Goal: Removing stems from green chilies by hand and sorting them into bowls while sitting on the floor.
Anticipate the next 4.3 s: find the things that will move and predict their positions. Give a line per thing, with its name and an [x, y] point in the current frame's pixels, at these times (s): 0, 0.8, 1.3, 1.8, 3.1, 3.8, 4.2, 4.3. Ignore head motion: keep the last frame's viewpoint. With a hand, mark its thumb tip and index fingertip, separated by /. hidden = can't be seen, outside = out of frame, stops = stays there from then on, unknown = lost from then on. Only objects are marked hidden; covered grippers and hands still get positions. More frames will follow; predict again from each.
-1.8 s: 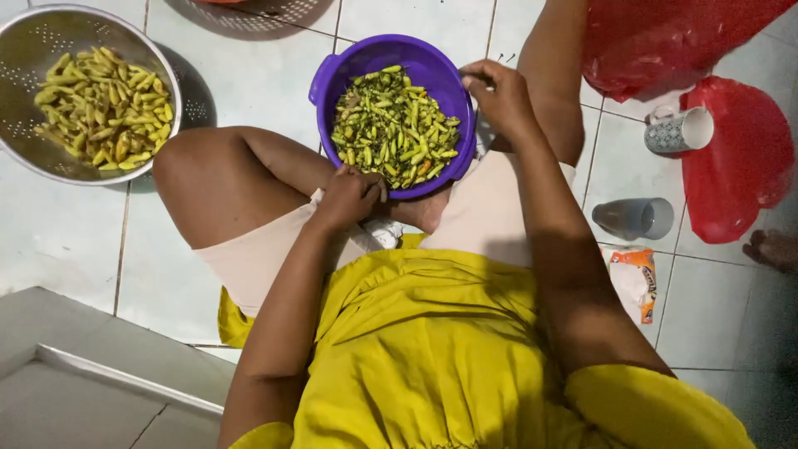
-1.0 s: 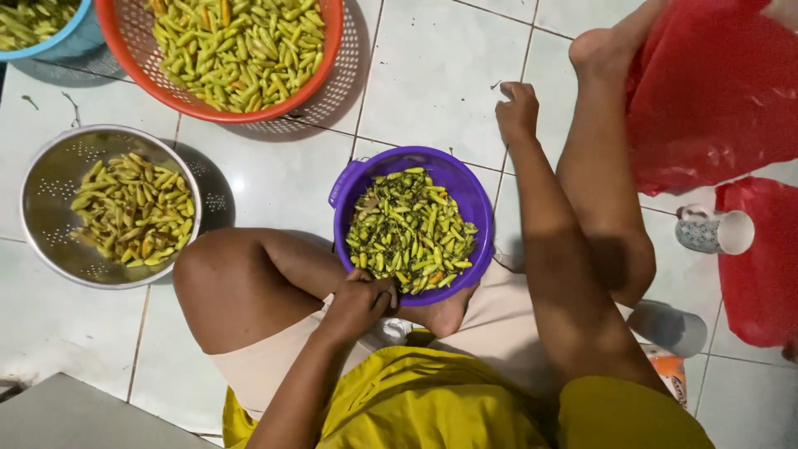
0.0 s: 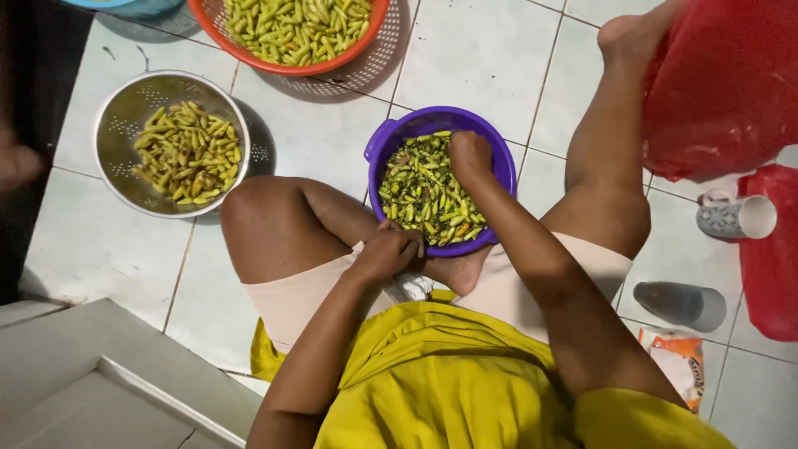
handful of green chilies: hidden hidden [462, 167] [444, 210] [417, 242] stops
left hand: [416, 249]/[421, 240] [420, 252]/[422, 245] [421, 250]/[425, 241] [418, 248]/[422, 239] [421, 254]/[415, 256] stops
right hand: [452, 148]/[458, 150] [449, 173]/[445, 161] [458, 177]/[456, 159] [446, 217]/[442, 204] [421, 251]/[423, 246] [454, 182]/[444, 173] [451, 200]/[450, 191] [445, 230]/[441, 222]

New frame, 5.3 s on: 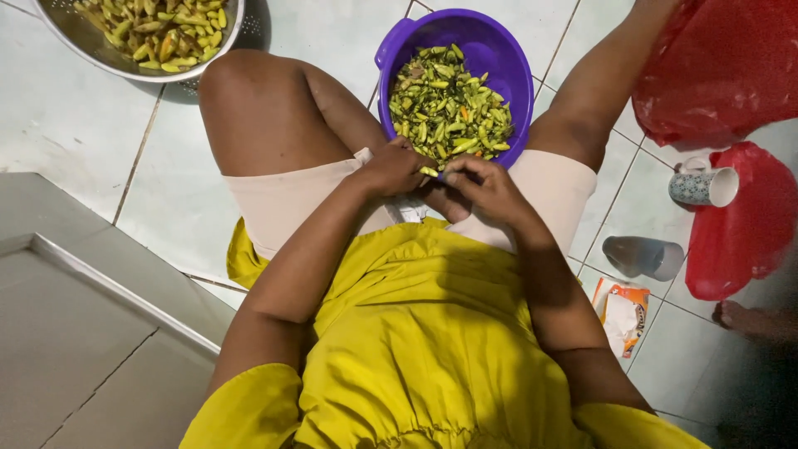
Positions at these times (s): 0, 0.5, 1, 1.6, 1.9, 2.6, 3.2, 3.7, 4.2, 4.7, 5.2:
right hand: [449, 182]/[444, 177] [467, 136]/[470, 125] [440, 186]/[444, 174] [435, 178]/[438, 171] [447, 164]/[447, 167] [469, 145]/[467, 131] [426, 183]/[424, 176] [430, 183]/[427, 172] [428, 176]/[428, 166] [423, 176]/[423, 169] [479, 137]/[484, 132]

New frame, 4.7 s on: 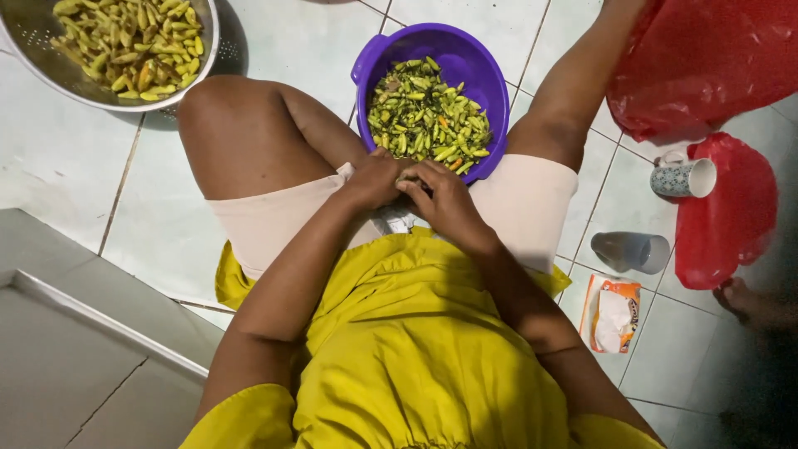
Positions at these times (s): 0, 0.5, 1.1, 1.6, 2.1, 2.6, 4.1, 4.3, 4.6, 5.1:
left hand: [405, 193]/[411, 179] [402, 185]/[416, 171] [406, 187]/[419, 169] [406, 191]/[401, 182] [404, 194]/[395, 185] [405, 198]/[388, 191] [404, 194]/[404, 191] [409, 193]/[400, 193] [414, 191]/[404, 192] [403, 181]/[410, 187]
right hand: [402, 185]/[402, 178] [457, 143]/[461, 138] [417, 177]/[420, 164] [406, 180]/[413, 171] [405, 183]/[401, 175] [408, 185]/[408, 176] [394, 186]/[397, 162] [395, 188]/[395, 173] [402, 189]/[401, 174] outside

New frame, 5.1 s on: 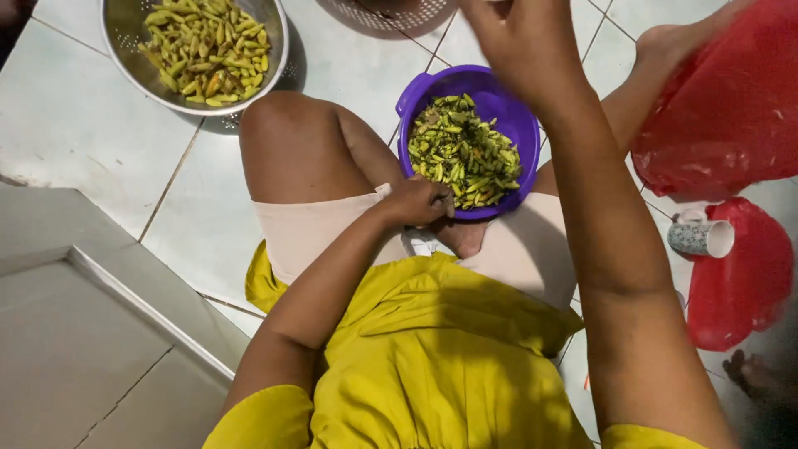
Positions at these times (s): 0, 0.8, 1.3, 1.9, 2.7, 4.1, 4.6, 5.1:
right hand: [435, 18]/outside [326, 334]/[302, 311] [308, 364]/[282, 342] [496, 174]/[494, 167] [468, 207]/[469, 201] unknown

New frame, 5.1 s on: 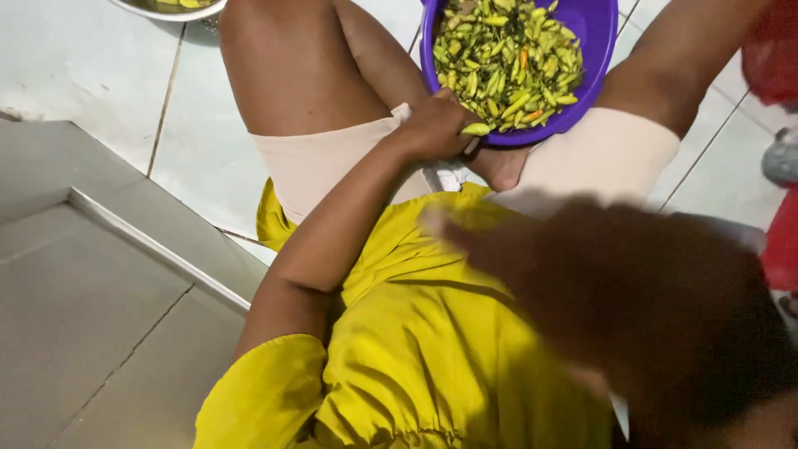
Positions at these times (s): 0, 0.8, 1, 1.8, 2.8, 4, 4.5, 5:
handful of green chilies: [475, 130] [462, 126] [460, 127] [464, 126] [462, 124] stops
green chili: hidden [514, 102] [512, 104] [487, 126] hidden hidden hidden hidden
left hand: [471, 138]/[472, 140] [455, 138]/[454, 139] [455, 137]/[457, 137] [454, 140]/[460, 132] [459, 141]/[462, 134] [460, 133]/[471, 126] [458, 130]/[472, 118] [454, 134]/[464, 127]

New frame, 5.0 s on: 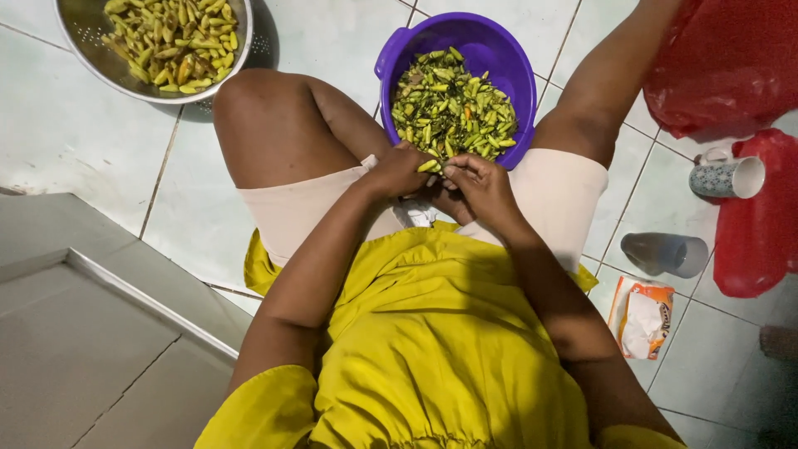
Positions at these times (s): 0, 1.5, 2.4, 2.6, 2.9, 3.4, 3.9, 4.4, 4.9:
handful of green chilies: [429, 166] [432, 168] [428, 165] [430, 163] [431, 164] [433, 157] [434, 129] hidden hidden
right hand: [446, 171]/[447, 161] [454, 173]/[447, 163] [449, 179]/[456, 173] [456, 179]/[459, 172] [462, 174]/[459, 170] [423, 176]/[431, 143] [429, 136]/[430, 115] [474, 67]/[475, 55] [477, 108]/[478, 88]

